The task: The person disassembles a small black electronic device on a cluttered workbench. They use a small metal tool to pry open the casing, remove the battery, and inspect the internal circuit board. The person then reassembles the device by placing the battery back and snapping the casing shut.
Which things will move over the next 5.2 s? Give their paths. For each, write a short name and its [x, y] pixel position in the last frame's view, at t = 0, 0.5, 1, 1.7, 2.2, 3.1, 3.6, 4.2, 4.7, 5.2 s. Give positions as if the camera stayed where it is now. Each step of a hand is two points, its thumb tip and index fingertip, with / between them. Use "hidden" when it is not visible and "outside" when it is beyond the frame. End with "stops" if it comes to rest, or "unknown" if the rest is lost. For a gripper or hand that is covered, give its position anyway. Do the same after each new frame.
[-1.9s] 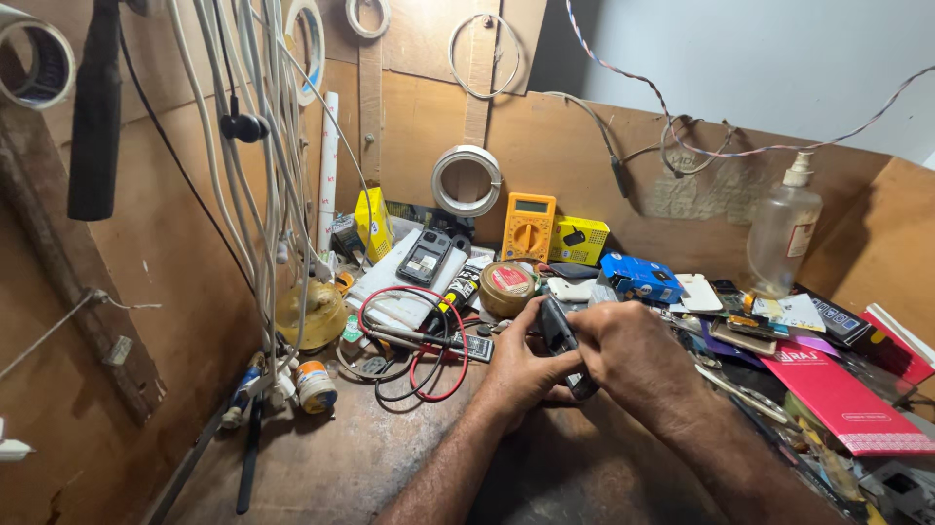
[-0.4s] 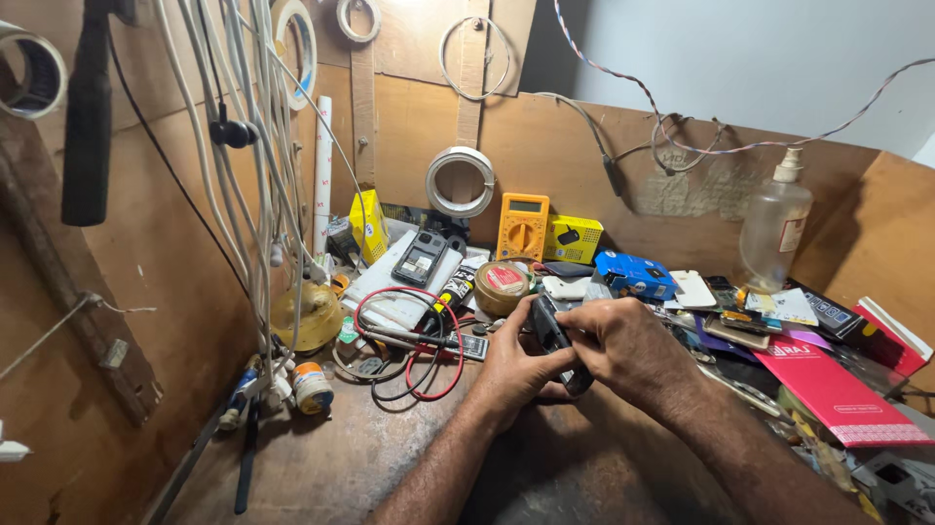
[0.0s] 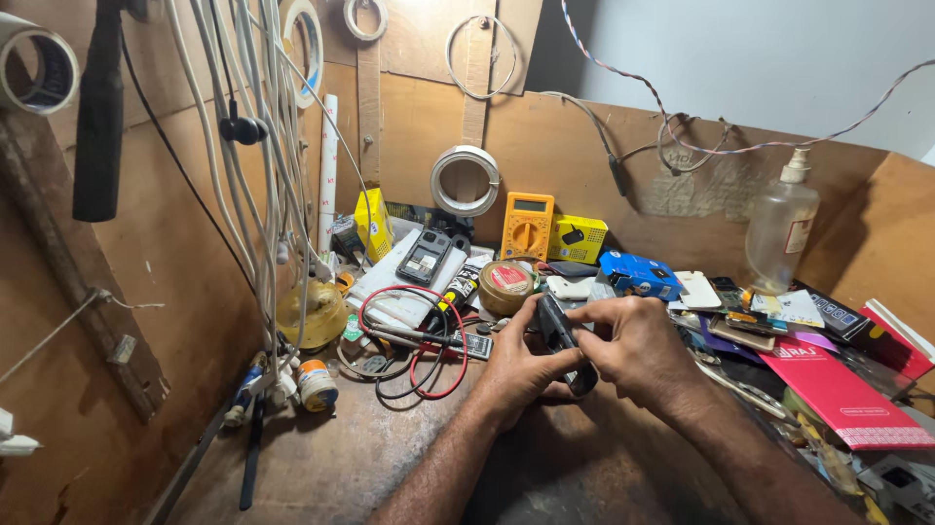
small black keypad phone: [562, 343] [560, 342] [558, 344] [563, 335] [568, 341] [569, 356] [573, 362] [570, 360] [568, 357] [562, 355]
thin metal pry tool: hidden hidden hidden [634, 400] [638, 383] [622, 375] [631, 381] hidden hidden hidden
left hand: [587, 351]/[567, 306] [589, 357]/[562, 304] [589, 356]/[561, 310] [577, 344]/[545, 298] [594, 356]/[543, 298] [555, 322]/[552, 313] stops
right hand: [578, 332]/[572, 318] [579, 329]/[576, 311] [576, 337]/[565, 326] [627, 377]/[622, 382] [621, 365]/[624, 355] [613, 374]/[614, 358] [603, 370]/[601, 350] [594, 371]/[590, 346] [589, 369]/[586, 350] [587, 376]/[582, 348]

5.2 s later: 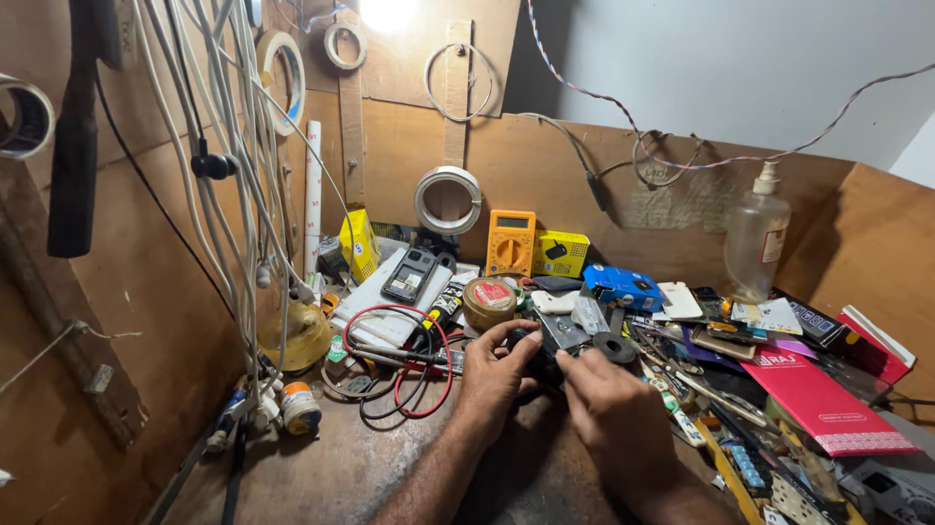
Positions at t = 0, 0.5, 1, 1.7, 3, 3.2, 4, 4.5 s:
small black keypad phone: [544, 363] [544, 366] [555, 368] [554, 366] [552, 358] [556, 362] stops
left hand: [537, 336]/[539, 327] [540, 336]/[540, 327] [536, 332]/[532, 315] [542, 336]/[537, 317] [563, 370]/[538, 315] [566, 373]/[546, 311] [578, 382]/[559, 315] [575, 382]/[565, 318]
right hand: [568, 384]/[563, 356] [563, 382]/[559, 358] [618, 357]/[617, 349] [582, 396]/[577, 376] [587, 384]/[584, 371] [599, 368]/[589, 373] [572, 332]/[575, 326] [563, 329]/[570, 314]

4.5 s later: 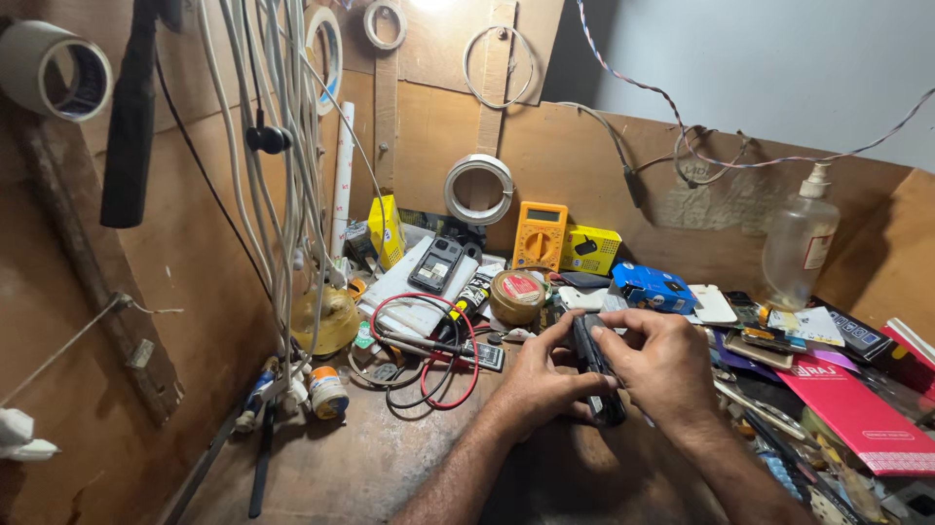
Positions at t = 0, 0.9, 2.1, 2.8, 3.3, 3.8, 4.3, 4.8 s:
small black keypad phone: [596, 367] [579, 365] [596, 366] [587, 352] [594, 362] [574, 333] [588, 343] [578, 359]
thin metal pry tool: hidden hidden hidden [658, 384] [660, 400] [671, 400] [662, 427] [640, 412]
left hand: [611, 386]/[599, 319] [601, 373]/[590, 318] [611, 382]/[581, 311] [591, 348]/[591, 311] [596, 360]/[594, 324] [579, 332]/[556, 295] [592, 355]/[555, 294] [588, 337]/[567, 322]
right hand: [599, 330]/[605, 315] [582, 330]/[586, 328] [606, 329]/[608, 316] [622, 378]/[620, 371] [627, 380]/[630, 381] [633, 373]/[621, 393] [641, 384]/[625, 385] [616, 398]/[617, 369]

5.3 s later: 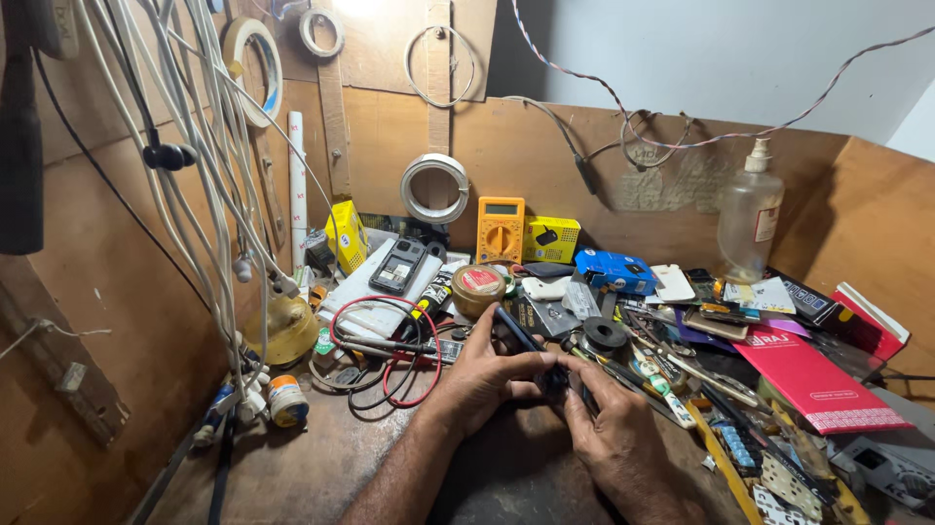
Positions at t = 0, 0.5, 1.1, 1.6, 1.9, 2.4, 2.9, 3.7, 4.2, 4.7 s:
small black keypad phone: [530, 350] [542, 361] [550, 362] [547, 363] [547, 361] [542, 355] [548, 358] [559, 363] [575, 354] [581, 349]
thin metal pry tool: [587, 398] [628, 387] [571, 358] [568, 352] [566, 349] [609, 384] [598, 386] [606, 388] [637, 385] [643, 386]
black phone front cover with keypad: hidden hidden hidden hidden hidden hidden hidden [537, 375] [521, 357] [530, 360]
left hand: [545, 361]/[522, 306] [555, 376]/[520, 313] [567, 371]/[544, 319] [565, 364]/[539, 317] [558, 368]/[537, 317] [551, 360]/[524, 311] [557, 364]/[532, 310] [550, 363]/[529, 313] [518, 337]/[529, 309] [521, 345]/[515, 298]
right hand: [566, 392]/[562, 357] [605, 372]/[590, 374] [559, 327]/[558, 319] [552, 322]/[561, 314] [562, 322]/[570, 318] [572, 369]/[564, 372] [570, 372]/[574, 376] [581, 371]/[582, 388] [611, 370]/[606, 382] [617, 366]/[613, 378]

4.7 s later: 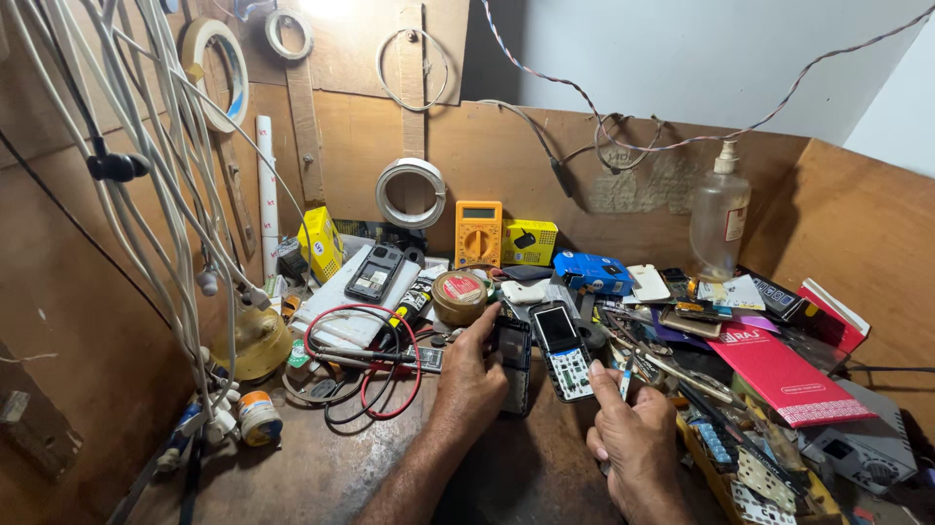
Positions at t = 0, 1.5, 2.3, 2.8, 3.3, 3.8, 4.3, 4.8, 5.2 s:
small black keypad phone: [562, 351] [540, 359] [540, 370] [536, 357] [537, 356] [545, 357] [549, 365] stops
thin metal pry tool: [624, 386] [602, 391] [599, 354] [595, 392] [588, 395] [589, 375] [593, 370] [601, 358] [602, 360]
black phone front cover with keypad: [511, 365] [502, 383] stops
left hand: [503, 350]/[496, 302] [536, 374]/[522, 333] [537, 381]/[540, 339] [532, 374]/[521, 332] [529, 375]/[526, 328] [535, 377]/[536, 328] [534, 382]/[547, 339] [534, 381]/[543, 348] [533, 379]/[543, 345]
right hand: [598, 368]/[595, 380] [564, 379]/[566, 384] [544, 370]/[568, 334] [558, 384]/[560, 366] [565, 391]/[550, 374] [561, 370]/[568, 350] [565, 357]/[571, 344] [571, 338]/[580, 342] [574, 340]/[585, 342]

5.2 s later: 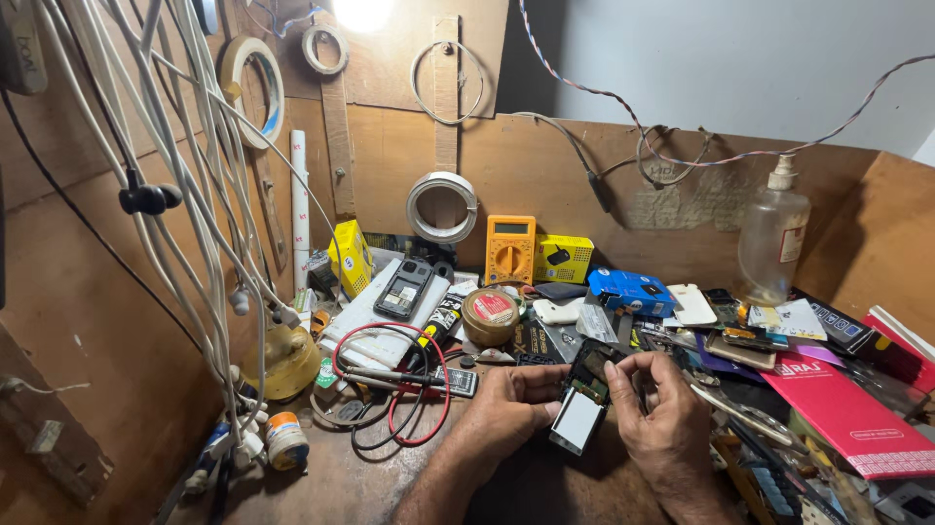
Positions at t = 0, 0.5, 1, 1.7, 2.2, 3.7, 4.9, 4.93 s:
small black keypad phone: [586, 394] [583, 391] [573, 386] [567, 395] [524, 358] [525, 367] [533, 366] [534, 366]
thin metal pry tool: [641, 392] [648, 394] [625, 420] [623, 426] [625, 407] hidden [570, 397] [570, 397]
left hand: [565, 410]/[576, 372] [560, 408]/[573, 371] [551, 404]/[564, 372] [554, 380]/[557, 379] [509, 346]/[515, 336] [551, 394]/[518, 345] [558, 386]/[523, 338] [557, 387]/[523, 338]
right hand: [611, 370]/[623, 372] [620, 367]/[620, 366] [611, 407]/[581, 379] [596, 414]/[576, 386] [595, 393]/[602, 378] [645, 359]/[616, 400] [560, 355]/[569, 352] [561, 356]/[569, 352]

